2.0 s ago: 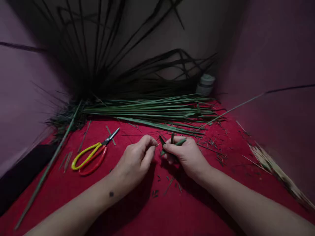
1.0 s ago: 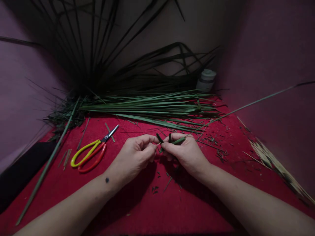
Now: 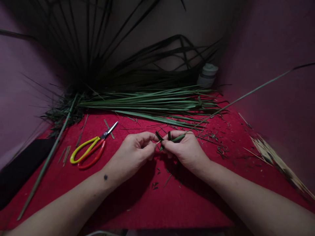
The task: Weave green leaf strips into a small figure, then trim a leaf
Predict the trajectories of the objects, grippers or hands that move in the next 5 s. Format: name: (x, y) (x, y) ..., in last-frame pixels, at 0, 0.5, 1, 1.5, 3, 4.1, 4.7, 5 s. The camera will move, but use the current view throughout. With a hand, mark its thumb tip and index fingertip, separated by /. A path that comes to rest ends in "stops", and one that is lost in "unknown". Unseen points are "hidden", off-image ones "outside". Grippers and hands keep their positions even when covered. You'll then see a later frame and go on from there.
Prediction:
left hand: (160, 143)/(163, 145) (159, 145)/(161, 146) (159, 144)/(163, 139) (164, 138)/(163, 139) (156, 141)/(159, 140) (159, 141)/(161, 137) (160, 142)/(161, 139) (160, 143)/(160, 144)
right hand: (162, 141)/(165, 147) (167, 144)/(164, 149) (167, 141)/(166, 148) (165, 145)/(162, 149) (164, 137)/(165, 140) (166, 135)/(168, 138) (167, 136)/(168, 140) (166, 137)/(167, 141)

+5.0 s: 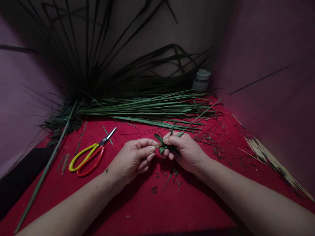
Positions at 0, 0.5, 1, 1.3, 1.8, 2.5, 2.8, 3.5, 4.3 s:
left hand: (158, 147)/(158, 148) (157, 148)/(157, 149) (153, 149)/(155, 149) (158, 148)/(158, 152) (158, 149)/(158, 154) (152, 152)/(158, 149) (157, 149)/(158, 152) stops

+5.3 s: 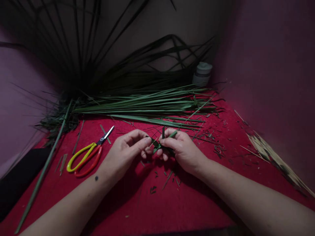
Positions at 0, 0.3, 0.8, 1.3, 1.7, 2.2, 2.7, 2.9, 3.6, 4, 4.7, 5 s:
woven green leaf figure with long stem: (161, 143) (158, 149) (158, 150) (156, 149) (155, 150) (155, 152) (156, 149) stops
short thin pale stick: (153, 143) (144, 161) (146, 162) (146, 159) (146, 159) (145, 163) (145, 161) (145, 158) (145, 159) (145, 160) (144, 158) (145, 157)
left hand: (153, 139)/(151, 142) (157, 144)/(155, 138) (154, 142)/(155, 142) (154, 142)/(152, 146) (153, 143)/(153, 141) (151, 149)/(149, 148) (153, 145)/(151, 138) (149, 142)/(150, 137) (149, 143)/(149, 142) (149, 143)/(149, 144) (155, 147)/(153, 145) (153, 143)/(153, 146)
right hand: (160, 141)/(162, 142) (155, 153)/(158, 150) (158, 154)/(158, 147) (155, 148)/(157, 150) (156, 149)/(156, 152) (153, 155)/(153, 155) (155, 148)/(156, 148) (156, 145)/(158, 147) (156, 147)/(158, 148) (156, 148)/(158, 149) (156, 146)/(157, 148) (154, 149)/(155, 150)

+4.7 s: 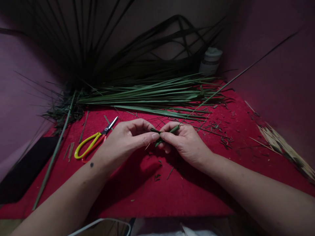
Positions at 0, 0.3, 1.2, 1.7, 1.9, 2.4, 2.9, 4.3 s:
short thin pale stick: (148, 146) (149, 145) (157, 131) (160, 130) (159, 131) (159, 132) (159, 132) hidden
left hand: (159, 135)/(157, 134) (157, 132)/(157, 134) (160, 136)/(160, 136) (161, 136)/(159, 138) (161, 136)/(161, 140) (160, 137)/(161, 142) (160, 138)/(160, 140) (160, 134)/(164, 133)
right hand: (160, 134)/(160, 137) (158, 137)/(158, 139) (163, 126)/(166, 128) (164, 126)/(165, 129) (163, 126)/(165, 129) (163, 127)/(165, 129) (164, 127)/(165, 128) (163, 139)/(162, 144)

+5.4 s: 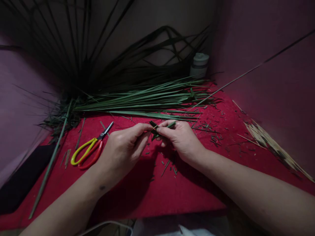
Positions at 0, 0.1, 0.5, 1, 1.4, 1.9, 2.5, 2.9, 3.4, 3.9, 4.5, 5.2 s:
short thin pale stick: (155, 128) (155, 128) (155, 129) (155, 129) (154, 129) (154, 130) (154, 131) (153, 132) (152, 131) (137, 116) (143, 118) (155, 129)
left hand: (149, 135)/(154, 130) (151, 135)/(155, 130) (150, 136)/(154, 130) (149, 136)/(155, 130) (149, 136)/(155, 130) (149, 136)/(155, 128) (150, 136)/(156, 130) (150, 136)/(157, 130) (152, 134)/(157, 130) (138, 123)/(140, 119) (141, 125)/(144, 120) (152, 134)/(156, 128)

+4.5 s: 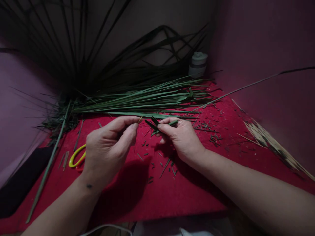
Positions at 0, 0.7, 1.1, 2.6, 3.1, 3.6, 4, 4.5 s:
short thin pale stick: (140, 119) (153, 130) (152, 131) (153, 129) (153, 128) (152, 129) stops
left hand: (139, 126)/(142, 121) (150, 135)/(154, 129) (151, 135)/(155, 129) (149, 140)/(155, 130) (149, 139)/(155, 130) (148, 137)/(154, 130) (150, 133)/(155, 132) (149, 136)/(155, 132)
right hand: (157, 126)/(158, 127) (157, 127)/(156, 127) (158, 127)/(156, 128) (159, 130)/(153, 132) stops

